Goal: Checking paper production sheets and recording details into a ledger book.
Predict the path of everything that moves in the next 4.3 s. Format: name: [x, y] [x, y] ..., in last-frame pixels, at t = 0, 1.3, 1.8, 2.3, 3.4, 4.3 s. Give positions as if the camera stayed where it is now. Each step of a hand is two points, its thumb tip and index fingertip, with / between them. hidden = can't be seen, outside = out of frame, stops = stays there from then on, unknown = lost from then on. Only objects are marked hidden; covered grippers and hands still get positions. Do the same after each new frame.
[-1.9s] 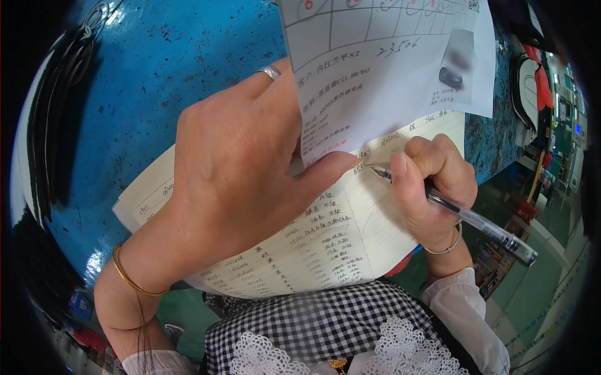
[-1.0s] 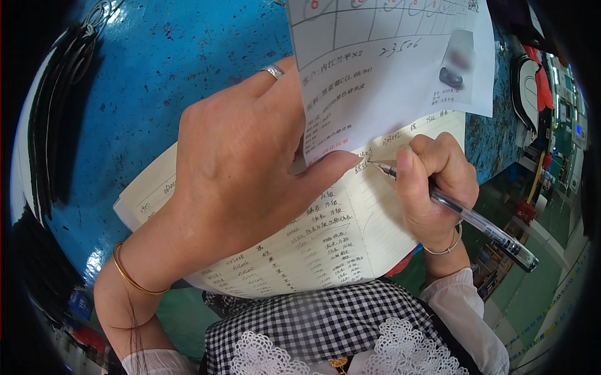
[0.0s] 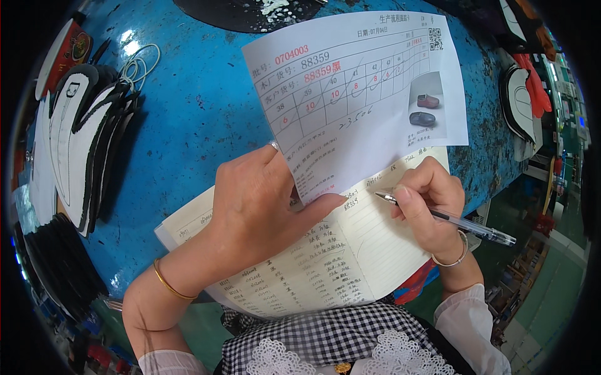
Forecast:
white printed production sheet: [357, 98] [352, 102] [351, 99] [351, 103] [350, 101] [344, 100]

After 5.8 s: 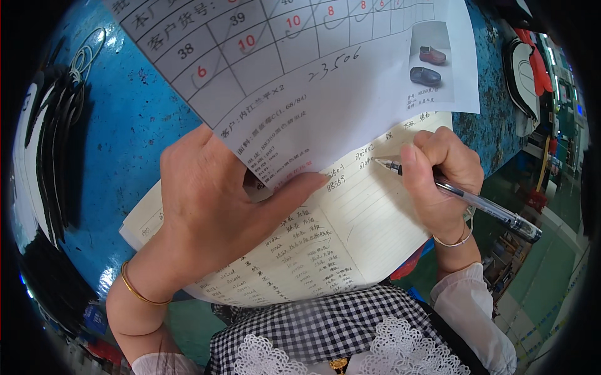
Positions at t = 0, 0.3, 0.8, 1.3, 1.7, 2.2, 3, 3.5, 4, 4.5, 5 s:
white printed production sheet: [321, 52] [321, 52] [320, 50] [322, 51] [327, 52] [329, 51] [328, 59] [322, 53] [317, 57] [309, 57] [306, 56]
clear pen with black grip: [460, 195] [464, 193] [462, 193] [464, 197] [473, 192] [469, 193] [466, 197] [480, 184] [474, 187] stops
right hand: [394, 149]/[423, 172] [402, 146]/[427, 171] [398, 146]/[426, 172] [401, 145]/[428, 171] [410, 146]/[433, 173] [408, 150]/[430, 175] [409, 156]/[426, 173] [421, 140]/[434, 157] [419, 143]/[434, 156] [416, 144]/[439, 168] [407, 143]/[432, 167]

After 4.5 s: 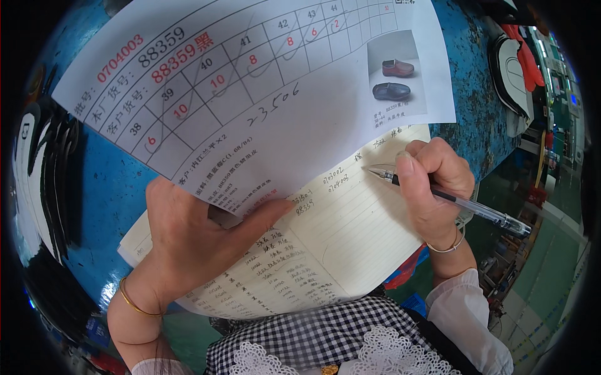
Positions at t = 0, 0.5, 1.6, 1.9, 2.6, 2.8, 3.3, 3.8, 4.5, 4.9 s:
clear pen with black grip: [451, 199] [446, 199] [448, 202] [449, 202] [450, 197] [458, 193] [465, 192] [466, 192] [460, 187] [462, 185]
left hand: [276, 207]/[252, 162] [275, 207]/[253, 163] [271, 216]/[248, 164] [271, 218]/[246, 161] [269, 213]/[245, 162] [274, 206]/[250, 160] [272, 204]/[249, 167] [267, 205]/[247, 171] [265, 212]/[245, 160] [266, 214]/[246, 161]
right hand: [387, 161]/[413, 183] [379, 160]/[406, 182] [380, 160]/[410, 183] [383, 157]/[413, 182] [388, 153]/[412, 177] [400, 154]/[420, 176] [401, 154]/[416, 173] [403, 152]/[419, 173] [395, 141]/[415, 166] [397, 141]/[417, 165]

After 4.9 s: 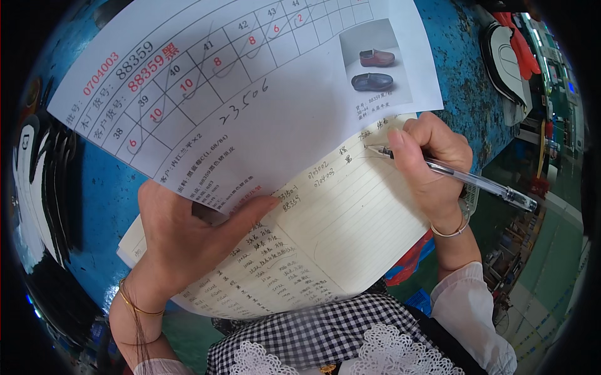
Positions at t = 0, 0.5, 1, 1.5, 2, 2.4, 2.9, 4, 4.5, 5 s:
white printed production sheet: [255, 86] [254, 85] [253, 84] [254, 81] [276, 69] [277, 101] [251, 66] stops
clear pen with black grip: [454, 174] [456, 173] [459, 173] [462, 174] [462, 165] [472, 169] [468, 156] [464, 163] stops
left hand: [257, 212]/[233, 161] [264, 203]/[236, 165] [257, 206]/[232, 161] [266, 203]/[236, 160] [236, 179]/[233, 166] [223, 219]/[209, 212] [333, 207]/[369, 176] [348, 209]/[375, 180] stops
right hand: [384, 133]/[407, 156] [388, 128]/[412, 155] [392, 123]/[414, 152] [399, 119]/[417, 149] [416, 116]/[424, 148] [416, 130]/[418, 137] [406, 121]/[417, 137] [409, 124]/[426, 145] [405, 123]/[423, 145] [401, 121]/[420, 146]

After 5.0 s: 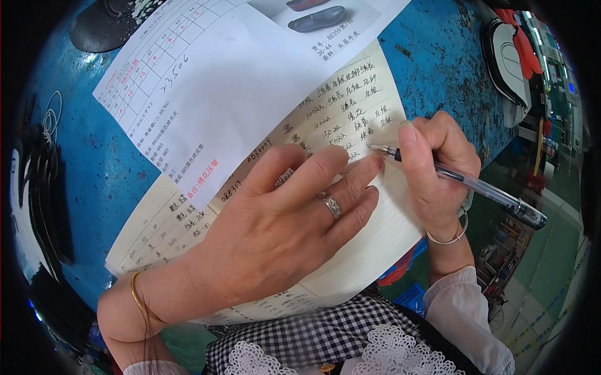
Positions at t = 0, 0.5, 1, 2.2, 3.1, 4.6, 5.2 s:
clear pen with black grip: [462, 180] [465, 181] [463, 183] [466, 181] [476, 164] stops
left hand: [327, 227]/[364, 194] [328, 228]/[364, 195] [328, 227]/[363, 195] [320, 223]/[367, 192] [318, 221]/[369, 191] [333, 210]/[382, 181] [333, 210]/[380, 181]
right hand: [393, 131]/[414, 159] [395, 130]/[416, 158] [396, 130]/[417, 158] [401, 124]/[421, 155] [432, 112]/[438, 145] [407, 119]/[423, 142] [410, 115]/[430, 143]

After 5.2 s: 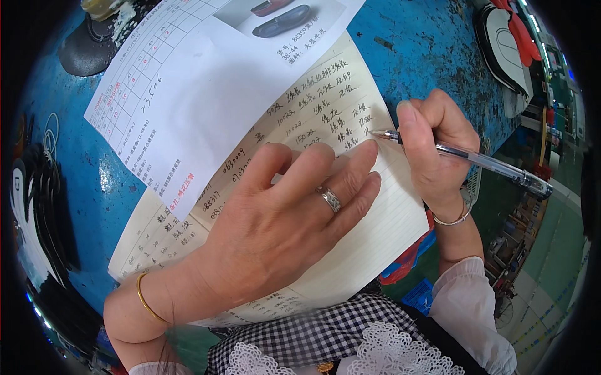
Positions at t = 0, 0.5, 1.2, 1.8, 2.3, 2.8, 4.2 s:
white printed production sheet: [203, 77] [203, 77] [203, 77] [203, 77] [196, 40] outside [257, 340]
clear pen with black grip: [465, 157] [465, 154] [466, 153] [475, 153] [484, 124] [472, 124] hidden
gold-covered ledger book: [255, 211] [255, 211] [255, 211] [255, 211] [255, 211] [255, 211] [312, 172]
left hand: [317, 213]/[364, 182] [315, 213]/[367, 182] [314, 212]/[366, 183] [315, 211]/[367, 181] [219, 134]/[270, 57] outside/[111, 367] [283, 305]/[299, 271]
right hand: [392, 111]/[416, 138] [397, 106]/[419, 135] [399, 101]/[419, 133] [410, 96]/[426, 133] [440, 71]/[444, 113] [430, 73]/[418, 84] [422, 222]/[418, 193]

